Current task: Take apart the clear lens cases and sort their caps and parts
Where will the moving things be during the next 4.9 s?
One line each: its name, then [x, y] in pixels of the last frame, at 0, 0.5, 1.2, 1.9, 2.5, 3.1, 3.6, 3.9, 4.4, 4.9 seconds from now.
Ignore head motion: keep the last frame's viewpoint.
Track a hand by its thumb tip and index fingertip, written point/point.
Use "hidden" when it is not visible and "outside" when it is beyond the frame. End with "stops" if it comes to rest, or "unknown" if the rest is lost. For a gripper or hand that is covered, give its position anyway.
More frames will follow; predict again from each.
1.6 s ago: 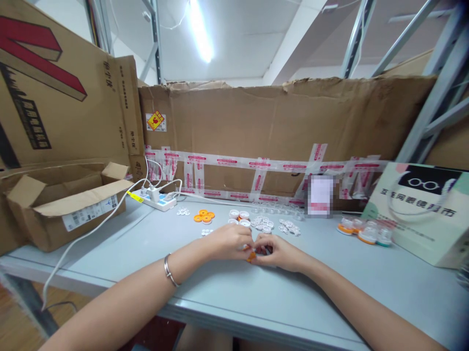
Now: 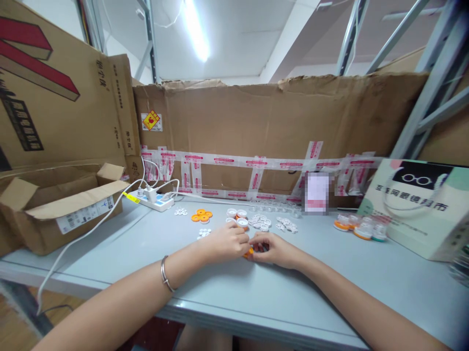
flat orange disc: [248, 253] [248, 253] [247, 250] [248, 251] [250, 243] [197, 215] hidden hidden hidden hidden
left hand: [248, 247]/[241, 249] [249, 249]/[241, 251] [226, 232]/[229, 233] [174, 225]/[174, 228] [250, 250]/[250, 251] [188, 215]/[192, 217] [242, 240]/[246, 236] [243, 240]/[247, 247] [185, 203]/[189, 204] [196, 202]/[196, 203]
right hand: [248, 257]/[247, 257] [248, 257]/[249, 259] [249, 258]/[243, 249] [251, 258]/[245, 249] [248, 248]/[248, 245] [253, 237]/[249, 236] [255, 232]/[253, 236] [256, 232]/[254, 235] [257, 231]/[256, 236] [268, 223]/[265, 226]

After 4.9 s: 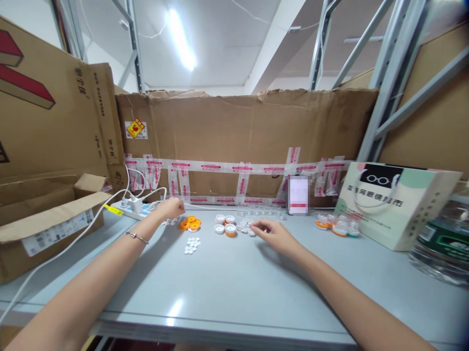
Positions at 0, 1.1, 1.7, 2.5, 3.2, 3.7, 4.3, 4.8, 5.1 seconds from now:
clear lens case cup: hidden [268, 243] [240, 237] [242, 241] [266, 207] [268, 212] hidden hidden hidden
orange screw cap: hidden [267, 255] [253, 252] [237, 248] [242, 250] [239, 250] [238, 250] [244, 253] [244, 253]
white lens basket holder: hidden hidden hidden hidden [242, 242] [240, 243] [238, 242] [246, 220] [241, 224]
round white disc: hidden [267, 259] hidden hidden hidden hidden hidden hidden [244, 260]
left hand: [183, 211]/[183, 212] [219, 219]/[220, 221] [250, 258]/[240, 249] [248, 260]/[243, 234] [249, 262]/[242, 234] [247, 263]/[241, 235] [246, 259]/[241, 234] [256, 264]/[245, 240] [244, 234]/[246, 221]
right hand: [253, 228]/[251, 232] [267, 249]/[267, 245] [233, 247]/[244, 242] [240, 250]/[233, 230] [266, 204]/[270, 198] [266, 213]/[268, 210] [238, 246]/[237, 249] [247, 221]/[245, 217] [244, 228]/[244, 221]

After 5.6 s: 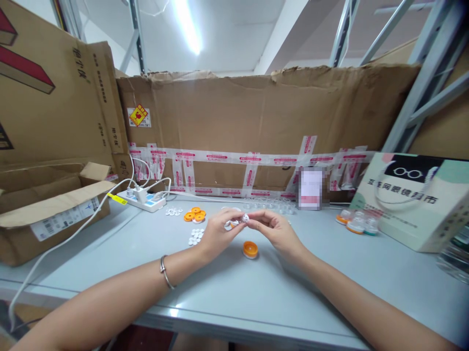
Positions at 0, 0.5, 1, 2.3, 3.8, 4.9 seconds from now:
left hand: [245, 224]/[249, 216] [246, 224]/[251, 219] [247, 228]/[252, 225] [242, 224]/[247, 215] [247, 227]/[249, 226] [245, 229]/[248, 222]
right hand: [249, 221]/[246, 218] [249, 219]/[246, 220] [248, 221]/[245, 222] [259, 214]/[261, 215] [245, 222]/[240, 223] [258, 217]/[255, 213]

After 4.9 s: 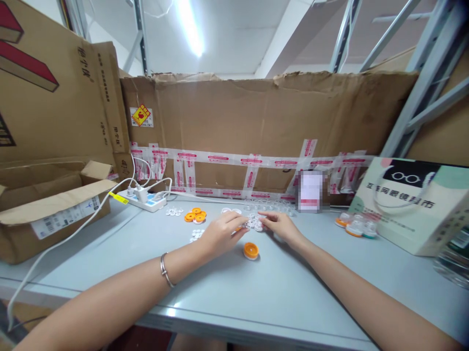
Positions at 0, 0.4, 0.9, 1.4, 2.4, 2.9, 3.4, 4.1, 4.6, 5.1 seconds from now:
orange screw cap: [251, 251] [251, 251] [251, 251] [251, 253] [255, 232] [237, 211] [227, 220] stops
white lens basket holder: [247, 224] [248, 226] [282, 220] hidden hidden hidden hidden hidden hidden hidden
left hand: [246, 230]/[250, 223] [248, 232]/[253, 226] [247, 234]/[249, 228] [252, 249]/[247, 243] [252, 243]/[255, 240] [235, 217]/[237, 219] [225, 220]/[227, 223] [250, 255]/[252, 257] [247, 251]/[249, 256] [246, 252]/[242, 252]
right hand: [259, 218]/[255, 215] [244, 230]/[244, 230] [278, 221]/[278, 220] [267, 223]/[269, 224] [253, 241]/[250, 232] [253, 227]/[249, 221] [253, 225]/[251, 227] [251, 270]/[252, 253] [250, 267]/[253, 254] [250, 265]/[249, 252]

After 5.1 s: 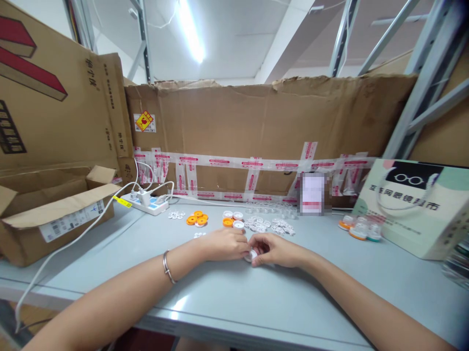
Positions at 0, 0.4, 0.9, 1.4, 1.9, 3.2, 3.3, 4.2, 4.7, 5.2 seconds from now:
left hand: [248, 254]/[244, 255] [228, 241]/[233, 245] [203, 233]/[205, 239] [252, 260]/[254, 263] [251, 258]/[249, 259] [250, 261]/[247, 259] [252, 261]/[249, 260] [217, 235]/[217, 237] [246, 250]/[247, 256] [245, 246]/[244, 249]

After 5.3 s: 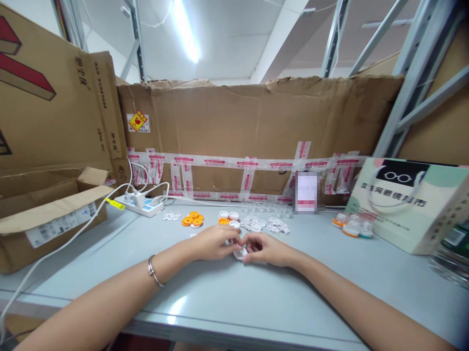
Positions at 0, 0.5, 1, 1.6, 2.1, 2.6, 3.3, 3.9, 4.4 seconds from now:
round white disc: [240, 253] [244, 237] [246, 242] [246, 254] [246, 250] [239, 228] [192, 222] stops
small white pin wheel: hidden [240, 255] [241, 255] [236, 255] hidden hidden hidden [237, 248] [237, 243]
left hand: [240, 248]/[241, 248] [238, 246]/[241, 240] [242, 258]/[240, 255] [234, 255]/[235, 256] [233, 255]/[235, 258] [233, 258]/[235, 260] [228, 257]/[229, 258] [234, 250]/[236, 249] [235, 243]/[235, 243]
right hand: [243, 262]/[241, 252] [243, 241]/[243, 237] [246, 250]/[245, 241] [249, 262]/[246, 252] [241, 258]/[241, 251] [237, 232]/[233, 225] [189, 216]/[186, 206] [237, 253]/[234, 250] [235, 247]/[231, 246]

